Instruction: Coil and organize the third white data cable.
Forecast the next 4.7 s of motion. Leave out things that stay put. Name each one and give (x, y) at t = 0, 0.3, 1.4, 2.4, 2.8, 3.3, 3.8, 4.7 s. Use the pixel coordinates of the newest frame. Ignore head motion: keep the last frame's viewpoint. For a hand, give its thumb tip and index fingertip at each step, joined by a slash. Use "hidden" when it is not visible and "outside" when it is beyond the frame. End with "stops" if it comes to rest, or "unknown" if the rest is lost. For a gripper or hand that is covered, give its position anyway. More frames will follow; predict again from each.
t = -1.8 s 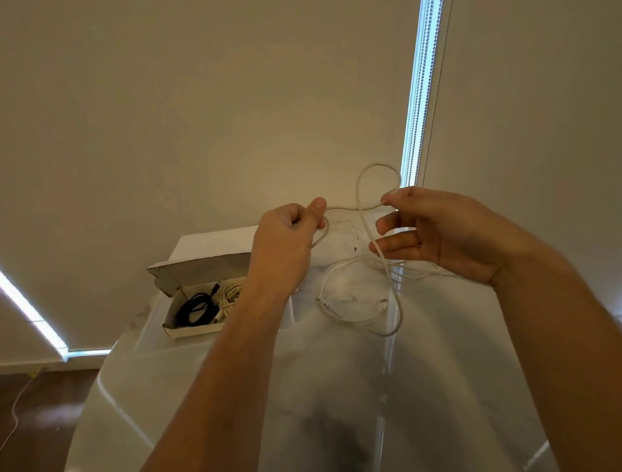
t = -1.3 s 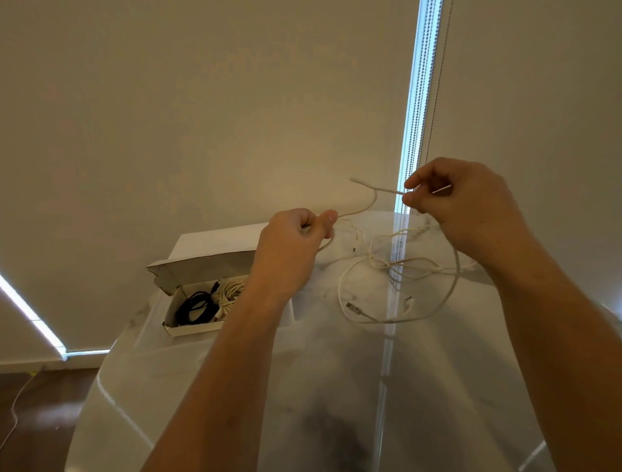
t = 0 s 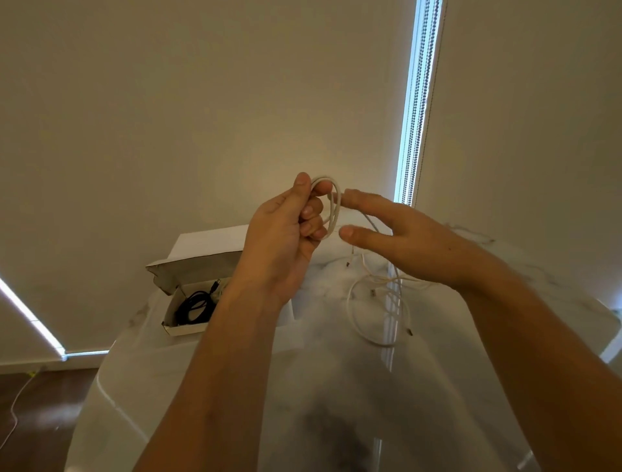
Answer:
white data cable: (333, 204) (345, 209) (291, 203) (355, 220) (353, 226) (316, 201) (289, 208) (352, 238)
left hand: (305, 179)/(334, 192) (319, 185)/(339, 202) (275, 190)/(284, 181) (340, 212)/(355, 241) (338, 203)/(363, 222) (294, 187)/(323, 179) (273, 193)/(287, 185) (337, 230)/(352, 252)
right hand: (343, 227)/(331, 191) (359, 200)/(344, 201) (346, 229)/(331, 230) (377, 198)/(369, 195) (374, 192)/(361, 191) (363, 213)/(347, 187) (337, 241)/(328, 244) (362, 231)/(364, 233)

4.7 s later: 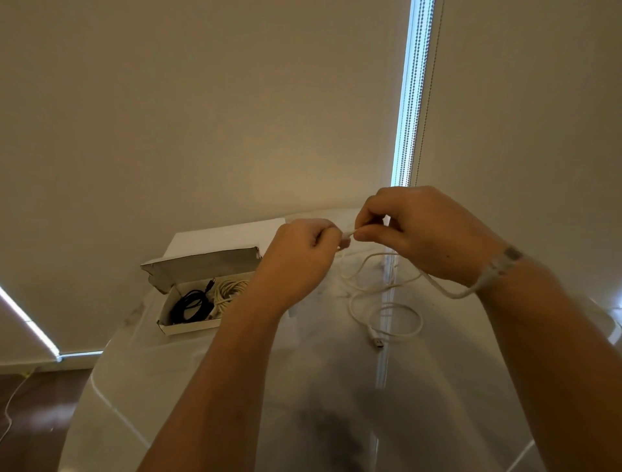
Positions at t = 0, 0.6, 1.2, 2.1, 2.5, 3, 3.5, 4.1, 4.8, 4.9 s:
white data cable: (346, 236) (332, 238) (292, 219) (317, 217) (316, 218) (317, 217) (312, 232) (308, 245) (354, 257) (363, 261)
left hand: (332, 229)/(346, 250) (330, 198)/(330, 232) (269, 191)/(281, 207) (293, 197)/(311, 207) (289, 199)/(309, 210) (293, 202)/(316, 212) (289, 219)/(307, 227) (288, 229)/(299, 233) (348, 241)/(365, 247) (353, 241)/(369, 250)
right hand: (355, 229)/(358, 231) (349, 227)/(341, 214) (359, 239)/(353, 238) (355, 214)/(345, 214) (350, 212)/(349, 213) (307, 245)/(313, 224) (324, 252)/(319, 238) (329, 266)/(327, 264) (347, 219)/(352, 220) (348, 215)/(355, 215)

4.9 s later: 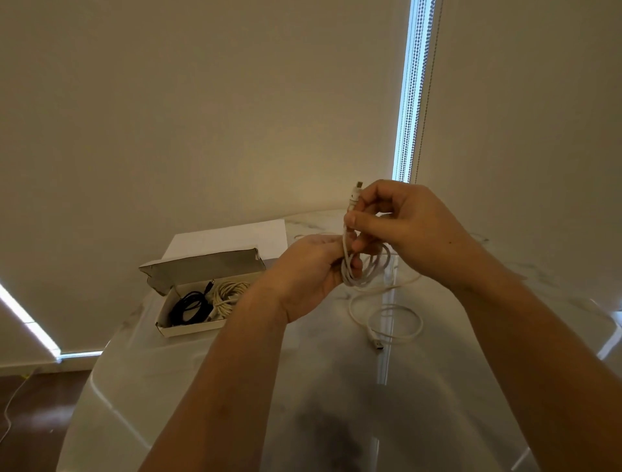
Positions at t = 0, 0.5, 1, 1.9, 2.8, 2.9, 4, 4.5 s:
white data cable: (363, 262) (358, 252) (344, 237) (339, 237) (337, 241) (337, 240) (349, 233) (317, 250)
left hand: (353, 242)/(369, 251) (347, 204)/(365, 242) (323, 201)/(326, 202) (319, 198)/(327, 210) (322, 197)/(331, 221) (326, 199)/(331, 221) (336, 212)/(340, 212) (310, 233)/(311, 227)
right hand: (348, 216)/(354, 216) (354, 209)/(361, 211) (344, 232)/(353, 185) (349, 222)/(342, 212) (350, 218)/(350, 214) (351, 217)/(351, 214) (372, 204)/(369, 209) (339, 230)/(338, 230)

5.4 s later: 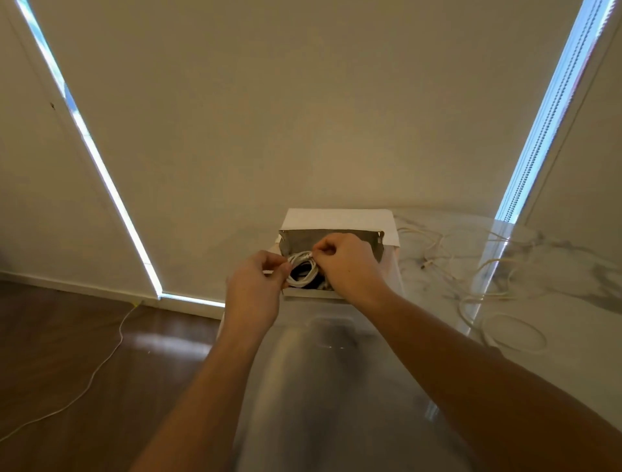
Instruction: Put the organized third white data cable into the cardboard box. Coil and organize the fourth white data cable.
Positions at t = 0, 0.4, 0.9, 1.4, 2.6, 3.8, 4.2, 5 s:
white data cable: (302, 269) (303, 262) (305, 272) (308, 275) (321, 269) stops
thin off-white data cable: (481, 287) (481, 287) (481, 287) (481, 287) (481, 287) (531, 242) (502, 253) (585, 280)
left hand: (288, 262)/(287, 261) (300, 267)/(295, 255) (306, 276)/(294, 275) (295, 280)/(289, 280) (469, 292)/(465, 289) (515, 184)/(534, 185) (457, 166)/(477, 150) (442, 184)/(461, 167)
right hand: (318, 248)/(314, 249) (318, 244)/(314, 240) (324, 256)/(316, 257) (327, 263)/(318, 265) (481, 276)/(475, 277) (552, 192)/(543, 186) (504, 208)/(500, 208) (584, 207)/(593, 219)

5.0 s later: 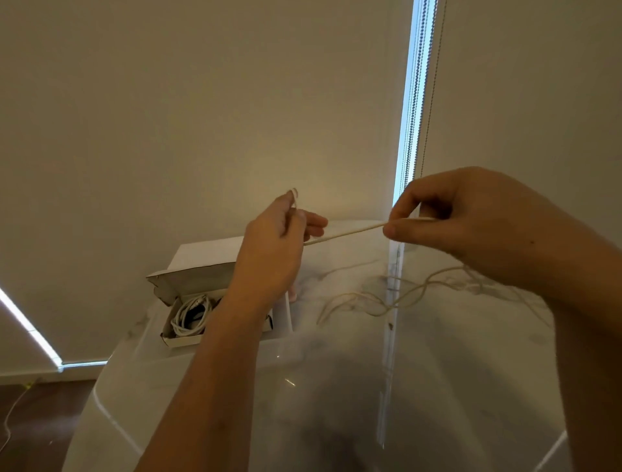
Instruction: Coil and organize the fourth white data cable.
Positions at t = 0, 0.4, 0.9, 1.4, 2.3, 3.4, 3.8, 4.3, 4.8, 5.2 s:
thin off-white data cable: (428, 278) (435, 313) (428, 317) (404, 328) (465, 306) (395, 296) (386, 314) (380, 244) (397, 262) (374, 244)
left hand: (294, 208)/(308, 189) (316, 226)/(347, 235) (319, 221)/(353, 232) (280, 192)/(302, 177) (316, 221)/(333, 235) (252, 190)/(274, 177) (262, 199)/(284, 196) (318, 230)/(334, 249) (311, 203)/(325, 231) (276, 185)/(301, 194)
right hand: (385, 222)/(396, 231) (399, 185)/(404, 186) (395, 181)/(399, 186) (347, 221)/(335, 203) (376, 203)/(370, 204) (340, 240)/(326, 234) (326, 283)/(307, 276) (353, 228)/(351, 224) (356, 239)/(370, 241) (339, 252)/(350, 229)

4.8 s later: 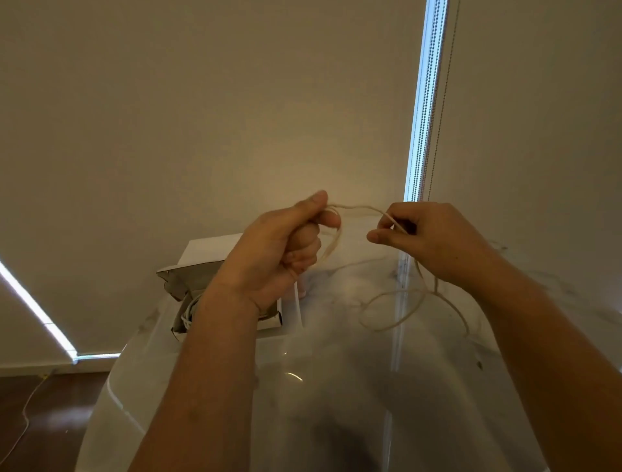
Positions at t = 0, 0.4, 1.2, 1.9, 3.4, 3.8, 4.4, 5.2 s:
thin off-white data cable: (410, 258) (386, 239) (343, 260) (372, 240) (348, 245) (327, 231) (323, 221) (335, 249)
left hand: (323, 197)/(337, 226) (287, 179)/(312, 188) (281, 196)/(301, 208) (346, 221)/(348, 241) (325, 213)/(326, 234) (303, 210)/(323, 207) (294, 201)/(318, 189) (313, 213)/(332, 225)
right hand: (368, 234)/(382, 236) (350, 247)/(361, 223) (350, 276)/(342, 277) (368, 242)/(373, 240) (367, 227)/(363, 227) (350, 229)/(348, 250) (345, 264)/(349, 269) (368, 262)/(359, 275)

